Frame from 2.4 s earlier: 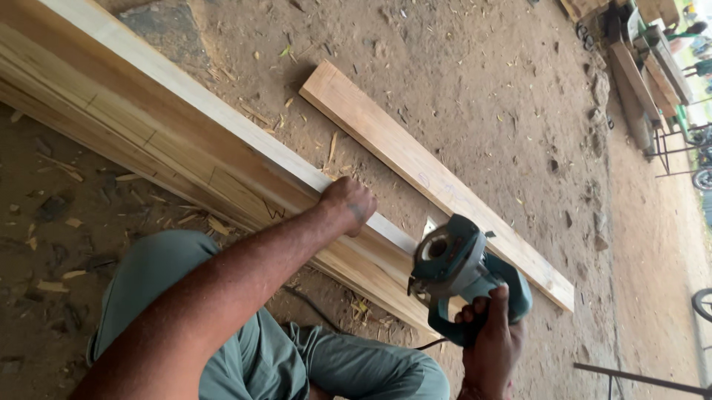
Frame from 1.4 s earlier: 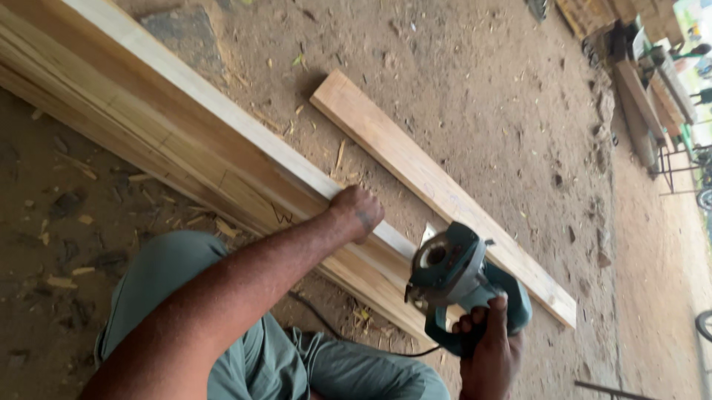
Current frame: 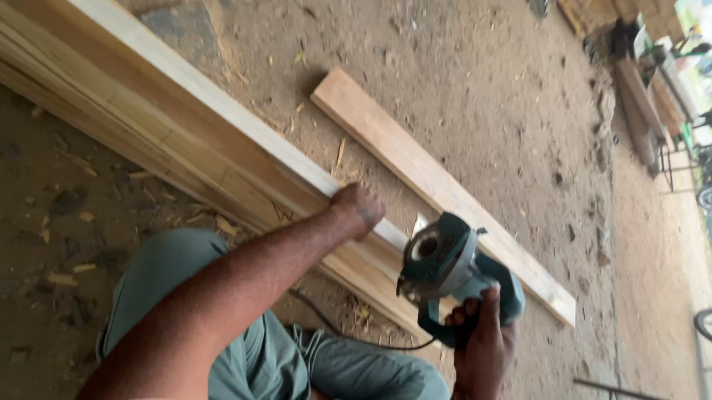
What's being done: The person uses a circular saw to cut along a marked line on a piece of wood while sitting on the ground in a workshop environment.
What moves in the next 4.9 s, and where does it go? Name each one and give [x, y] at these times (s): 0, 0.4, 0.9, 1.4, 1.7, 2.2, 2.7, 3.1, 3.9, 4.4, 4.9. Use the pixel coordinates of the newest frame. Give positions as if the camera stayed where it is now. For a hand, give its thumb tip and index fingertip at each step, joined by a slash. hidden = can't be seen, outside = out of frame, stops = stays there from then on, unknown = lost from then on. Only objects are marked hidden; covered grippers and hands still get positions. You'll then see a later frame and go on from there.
teal circular saw: [454, 276] [450, 266] [448, 265] [446, 271] [442, 268] [445, 266] [441, 262] [442, 265] [447, 269] [436, 253] [432, 257]
long pale-edged plank with chalk writing: [250, 159] [246, 158] [234, 152] [234, 162] [229, 166] [242, 161] [236, 163] [237, 160] [252, 161] [240, 161] [240, 165]
left hand: [358, 227]/[350, 216] [356, 233]/[361, 219] [312, 214]/[296, 180] [313, 211]/[309, 182] [310, 218]/[307, 187] [312, 219]/[302, 188] [316, 217]/[308, 188] [316, 217]/[308, 185] [316, 215]/[307, 187] [317, 218]/[314, 188] [315, 222]/[306, 189]
right hand: [495, 286]/[482, 294] [490, 281]/[476, 288] [491, 283]/[478, 289] [488, 279]/[474, 284] [485, 277]/[473, 283] [489, 279]/[476, 284] [485, 277]/[473, 282] [489, 277]/[474, 281] [491, 277]/[475, 281] [485, 269]/[471, 273] [479, 268]/[465, 275]

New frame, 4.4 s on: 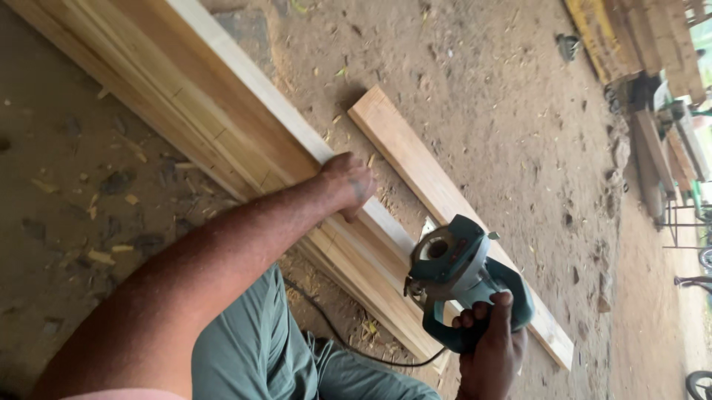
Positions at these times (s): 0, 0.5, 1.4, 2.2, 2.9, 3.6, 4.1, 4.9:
teal circular saw: [463, 278] [459, 281] [458, 282] [455, 276] [455, 272] [459, 278] [464, 293] [478, 313]
long pale-edged plank with chalk writing: [289, 156] [289, 159] [298, 158] [297, 160] [300, 161] [304, 155] [312, 184] [299, 177]
left hand: [350, 222]/[352, 193] [348, 226]/[345, 193] [349, 225]/[347, 196] [353, 228]/[353, 199] [352, 227]/[351, 196] [351, 226]/[351, 198] [313, 189]/[309, 140] [346, 218]/[332, 191]
right hand: [511, 302]/[494, 304] [505, 301]/[489, 305] [502, 301]/[487, 304] [500, 298]/[485, 301] [500, 294]/[484, 297] [507, 303]/[490, 304] [520, 313]/[501, 310] [519, 330]/[505, 335]

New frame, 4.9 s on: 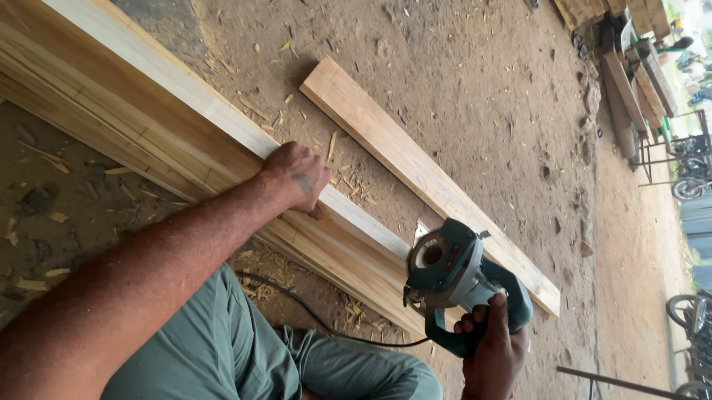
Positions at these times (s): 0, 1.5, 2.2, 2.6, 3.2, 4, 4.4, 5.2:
teal circular saw: [461, 281] [455, 281] [451, 275] [450, 273] [451, 271] [444, 267] [442, 263] [435, 263]
left hand: [315, 203]/[296, 176] [318, 216]/[294, 175] [318, 218]/[301, 175] [318, 218]/[296, 174] [323, 218]/[305, 176] [322, 220]/[310, 175] stops
right hand: [502, 293]/[490, 299] [495, 293]/[483, 295] [492, 288]/[477, 293] [493, 289]/[479, 292] [493, 290]/[478, 294] [487, 286]/[473, 292] [487, 282]/[471, 289] [477, 277]/[464, 282]

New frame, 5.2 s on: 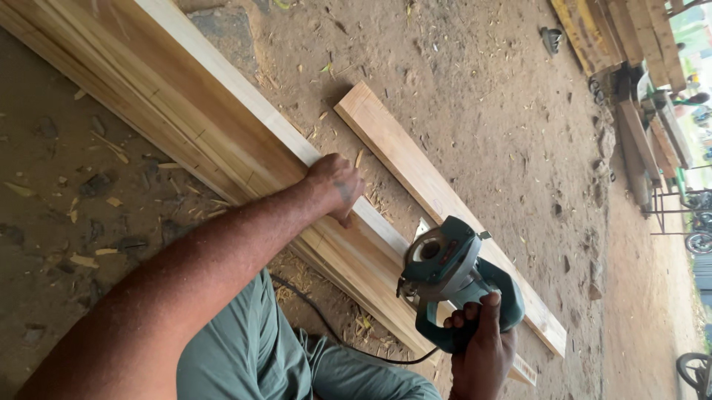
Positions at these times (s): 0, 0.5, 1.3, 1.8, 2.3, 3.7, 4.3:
teal circular saw: [456, 280] [458, 285] [455, 283] [452, 282] [445, 268] stops
left hand: [347, 230]/[337, 186] [347, 227]/[332, 184] [347, 228]/[336, 186] [344, 225]/[337, 189] [337, 217]/[339, 193] [335, 222]/[339, 195] [339, 226]/[344, 194]
right hand: [496, 297]/[483, 302] [501, 300]/[485, 305] [497, 296]/[481, 299] [492, 297]/[478, 300] [488, 288]/[473, 293] [484, 282]/[470, 286] [482, 281]/[468, 285]

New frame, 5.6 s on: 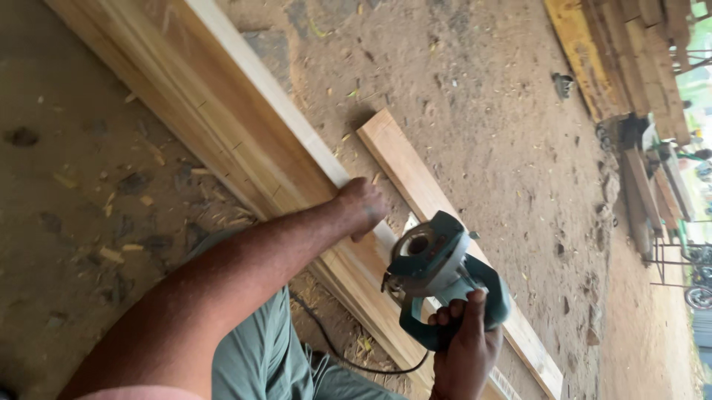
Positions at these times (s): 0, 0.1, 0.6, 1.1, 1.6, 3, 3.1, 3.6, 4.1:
teal circular saw: [443, 277] [443, 275] [513, 351] [478, 336] [477, 328] [472, 322] [472, 321] [472, 324] [471, 315]
long pale-edged plank with chalk writing: [315, 189] [316, 186] [333, 216] [318, 200] [306, 193] [295, 195] [296, 194] [300, 191] [302, 188]
left hand: [354, 241]/[364, 214] [352, 241]/[359, 215] [328, 217]/[323, 169] [357, 252]/[355, 225] [341, 239]/[335, 204] [341, 242]/[338, 209] [341, 240]/[338, 210] [343, 240]/[343, 210] [347, 236]/[345, 212]
right hand: [482, 295]/[468, 300] [481, 295]/[467, 299] [558, 383]/[546, 370] [515, 360]/[504, 350] [510, 349]/[500, 352] [503, 342]/[494, 344] stops

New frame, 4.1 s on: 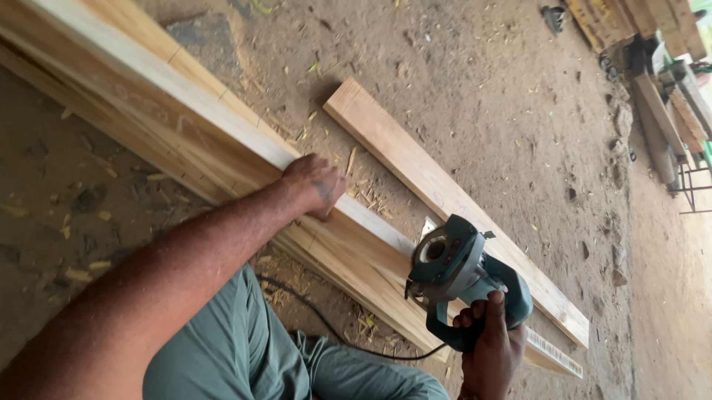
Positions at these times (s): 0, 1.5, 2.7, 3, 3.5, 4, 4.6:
teal circular saw: [463, 278] [454, 271] [452, 276] [446, 274] [449, 263] [442, 262] [443, 259]
right hand: [501, 298]/[491, 300] [494, 285]/[484, 286] [492, 283]/[478, 287] [485, 282]/[476, 283] [488, 279]/[477, 282] [482, 280]/[475, 282] [483, 276]/[470, 281]

